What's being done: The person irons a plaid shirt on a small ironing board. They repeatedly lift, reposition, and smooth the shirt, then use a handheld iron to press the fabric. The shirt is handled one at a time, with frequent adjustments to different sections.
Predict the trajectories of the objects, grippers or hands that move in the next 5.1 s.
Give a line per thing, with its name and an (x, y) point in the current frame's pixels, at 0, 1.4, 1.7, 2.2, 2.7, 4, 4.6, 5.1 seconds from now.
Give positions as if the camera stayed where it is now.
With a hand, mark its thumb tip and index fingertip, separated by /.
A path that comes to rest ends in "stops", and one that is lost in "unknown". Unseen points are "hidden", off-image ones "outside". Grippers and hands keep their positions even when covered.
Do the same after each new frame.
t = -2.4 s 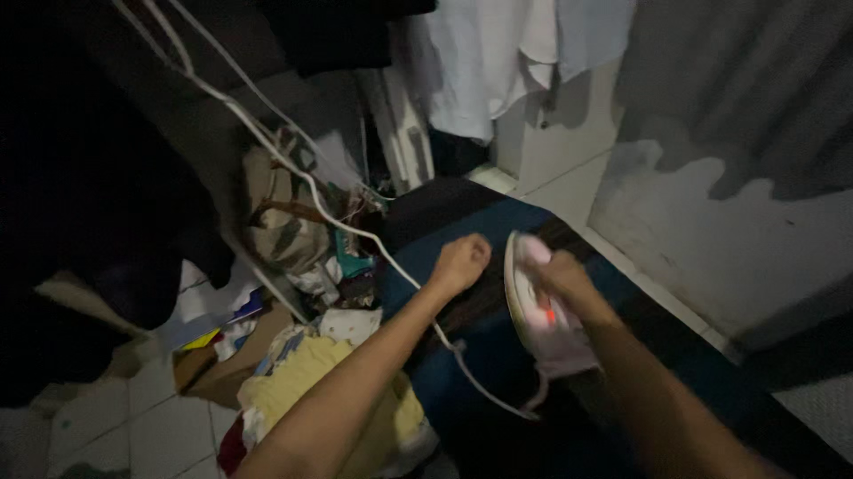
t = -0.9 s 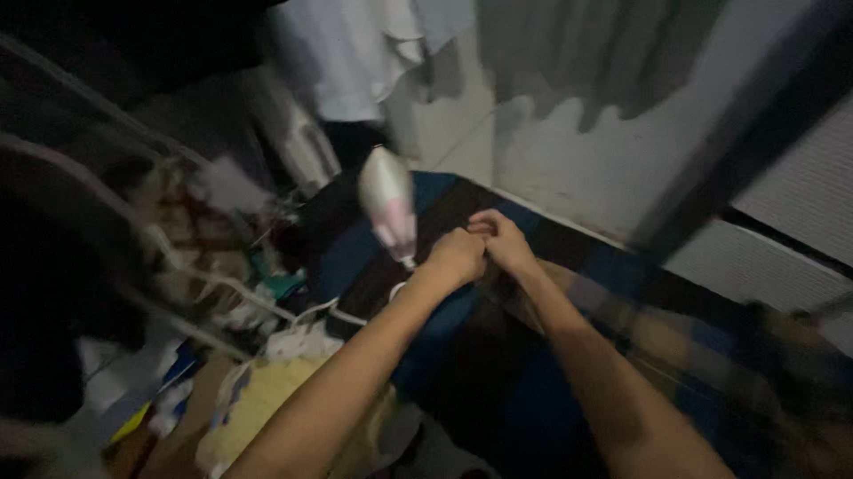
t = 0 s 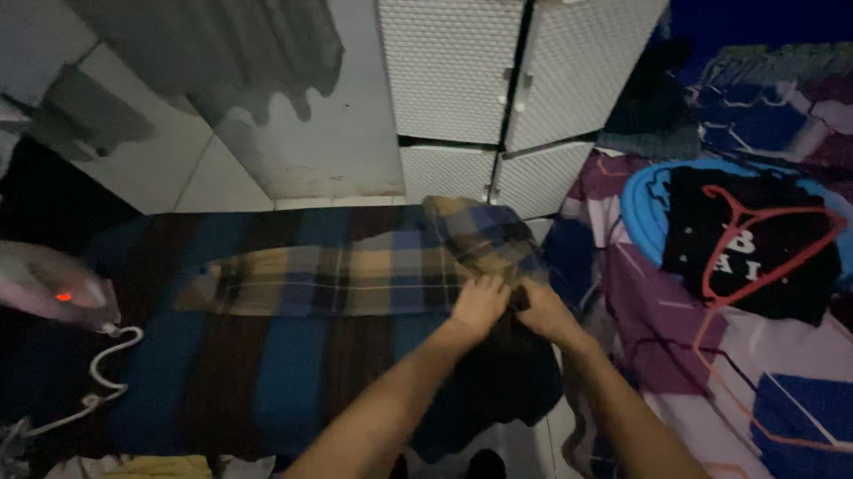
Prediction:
plaid shirt: (440, 277) (748, 276) (759, 235) (727, 254) outside hidden outside hidden
left hand: (494, 303)/(501, 288) (730, 280)/(720, 236) (701, 126)/(705, 126) (785, 83)/(799, 92) (571, 57)/(560, 88) outside outside outside
right hand: (517, 311)/(514, 289) outside outside (833, 149)/(824, 163) (602, 182)/(579, 184) (275, 395)/(252, 373) (244, 391)/(219, 378) (255, 424)/(227, 402)

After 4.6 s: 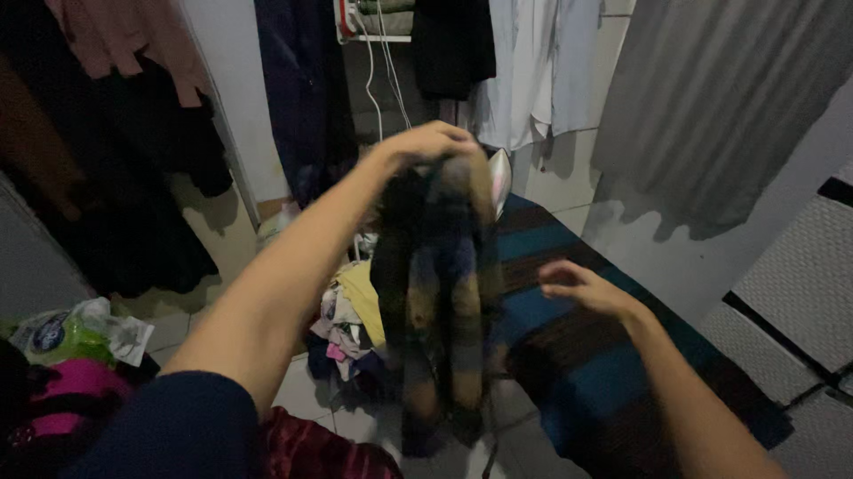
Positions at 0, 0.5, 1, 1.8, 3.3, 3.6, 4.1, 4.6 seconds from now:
plaid shirt: (437, 299) (461, 304) (475, 302) (518, 296) (563, 309) (561, 275) (536, 333) (538, 346)
left hand: (470, 149)/(472, 154) (487, 141)/(497, 149) (425, 147)/(428, 150) (529, 196)/(526, 196) (542, 258)/(547, 247) (549, 250)/(557, 243) (553, 292)/(554, 295) (555, 293)/(547, 286)
right hand: (548, 287)/(543, 276) (521, 309)/(520, 292) (603, 244)/(599, 245) (686, 368)/(686, 351) (780, 377)/(763, 370) (815, 329)/(809, 323) (703, 395)/(729, 425) (687, 386)/(681, 390)

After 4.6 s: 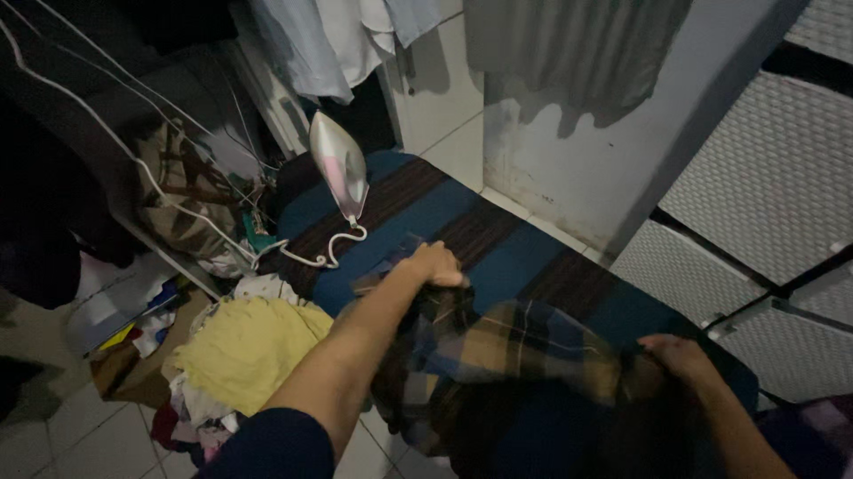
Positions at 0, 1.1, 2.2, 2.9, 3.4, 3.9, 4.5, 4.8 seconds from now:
plaid shirt: (467, 353) (382, 274) (452, 311) (458, 333) (448, 324) (458, 322) (430, 327) (469, 337)
left hand: (464, 284)/(454, 271) (334, 201)/(326, 193) (415, 341)/(441, 317) (640, 348)/(644, 333) (696, 369)/(686, 358) (724, 382)/(722, 367) (615, 363)/(611, 339) (493, 304)/(490, 286)
right hand: (640, 336)/(633, 338) (692, 265)/(676, 248) (710, 358)/(703, 350) (713, 376)/(695, 372) (730, 381)/(715, 379) (722, 430)/(718, 436) (714, 403)/(728, 412) (712, 396)/(726, 389)

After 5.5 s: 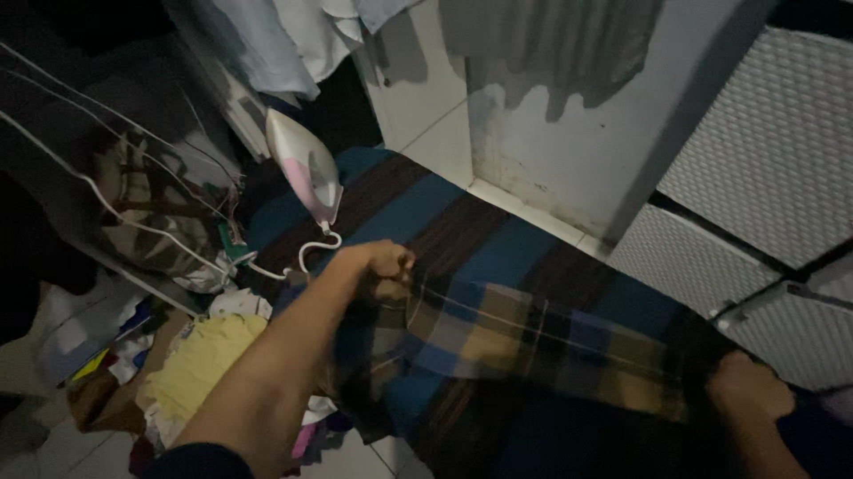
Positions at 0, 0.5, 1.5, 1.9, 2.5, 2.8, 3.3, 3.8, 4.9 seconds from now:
plaid shirt: (440, 335) (449, 328) (454, 312) (431, 344) (440, 337) (449, 343) (438, 335) (435, 319) (459, 319)
left hand: (410, 281)/(408, 271) (415, 246)/(418, 235) (413, 375)/(442, 350) (388, 262)/(397, 253) (399, 274)/(390, 277) (391, 286)/(378, 289) (340, 262)/(343, 288) (321, 245)/(338, 245) (363, 237)/(343, 252)
right hand: (728, 372)/(736, 375) (729, 378)/(751, 374) (546, 377)/(526, 358) (484, 280)/(481, 281) (458, 277)/(459, 267) (465, 274)/(461, 266) (462, 274)/(465, 269) (474, 274)/(470, 265) (562, 304)/(579, 297)

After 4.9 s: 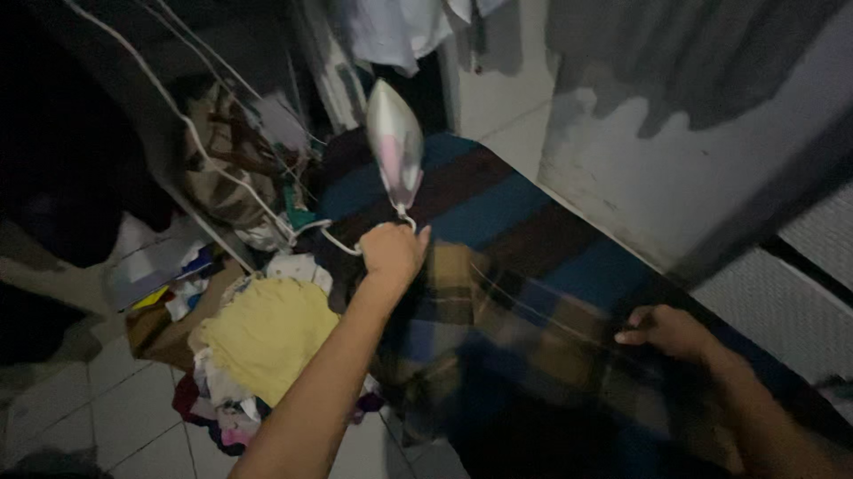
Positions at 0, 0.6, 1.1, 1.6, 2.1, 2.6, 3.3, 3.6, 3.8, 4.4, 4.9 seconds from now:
pink and white corded iron: (395, 144) (395, 144) (395, 144) (395, 144) (395, 144) (374, 149) (395, 92) (472, 117) (512, 227) (517, 306) (511, 340)
plaid shirt: (500, 326) (462, 312) (477, 326) (449, 310) (449, 310) (449, 310) (449, 310) (449, 310) (449, 310) (435, 284) (462, 313)
left hand: (429, 231)/(403, 242) (586, 369)/(588, 324) (650, 406)/(667, 374) (592, 338)/(597, 297) (399, 179)/(409, 190) (357, 164)/(349, 153) (381, 188)/(337, 142) (374, 211)/(377, 209) (423, 315)/(424, 296) (473, 320)/(474, 310) (437, 295)/(445, 262)
right hand: (624, 338)/(641, 334) (730, 429)/(744, 411) (659, 424)/(683, 381) (695, 363)/(734, 343) (417, 158)/(438, 190) (389, 169)/(400, 179) (392, 81)/(405, 92) (487, 71)/(491, 83) (539, 164)/(528, 184) (503, 258)/(518, 277) (491, 294)/(510, 301)

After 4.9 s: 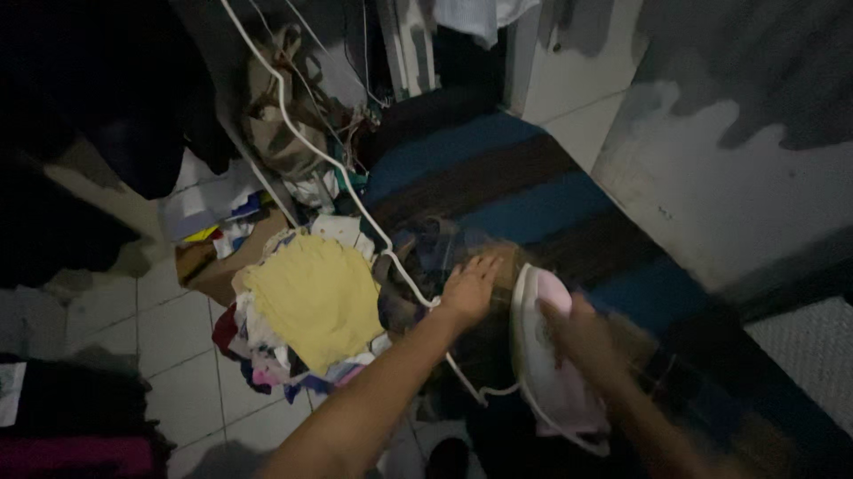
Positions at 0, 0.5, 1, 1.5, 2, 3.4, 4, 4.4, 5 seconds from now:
pink and white corded iron: (553, 353) (546, 369) (544, 401) (668, 433) outside outside outside (706, 465) (587, 374)
plaid shirt: (486, 313) (486, 313) (486, 313) (486, 313) (486, 313) (486, 313) (486, 313) (515, 332) (492, 306)
left hand: (482, 290)/(497, 259) (480, 288)/(492, 260) (482, 283)/(488, 261) (587, 327)/(589, 291) (689, 404)/(685, 355) outside/(766, 433) (694, 413)/(708, 366) (574, 316)/(575, 285) (520, 255)/(512, 243)
right hand: (543, 303)/(559, 313) (533, 322)/(541, 330) (532, 356)/(555, 350) (677, 383)/(703, 384) (790, 465)/outside outside outside (731, 456)/(724, 440) (611, 364)/(602, 343)

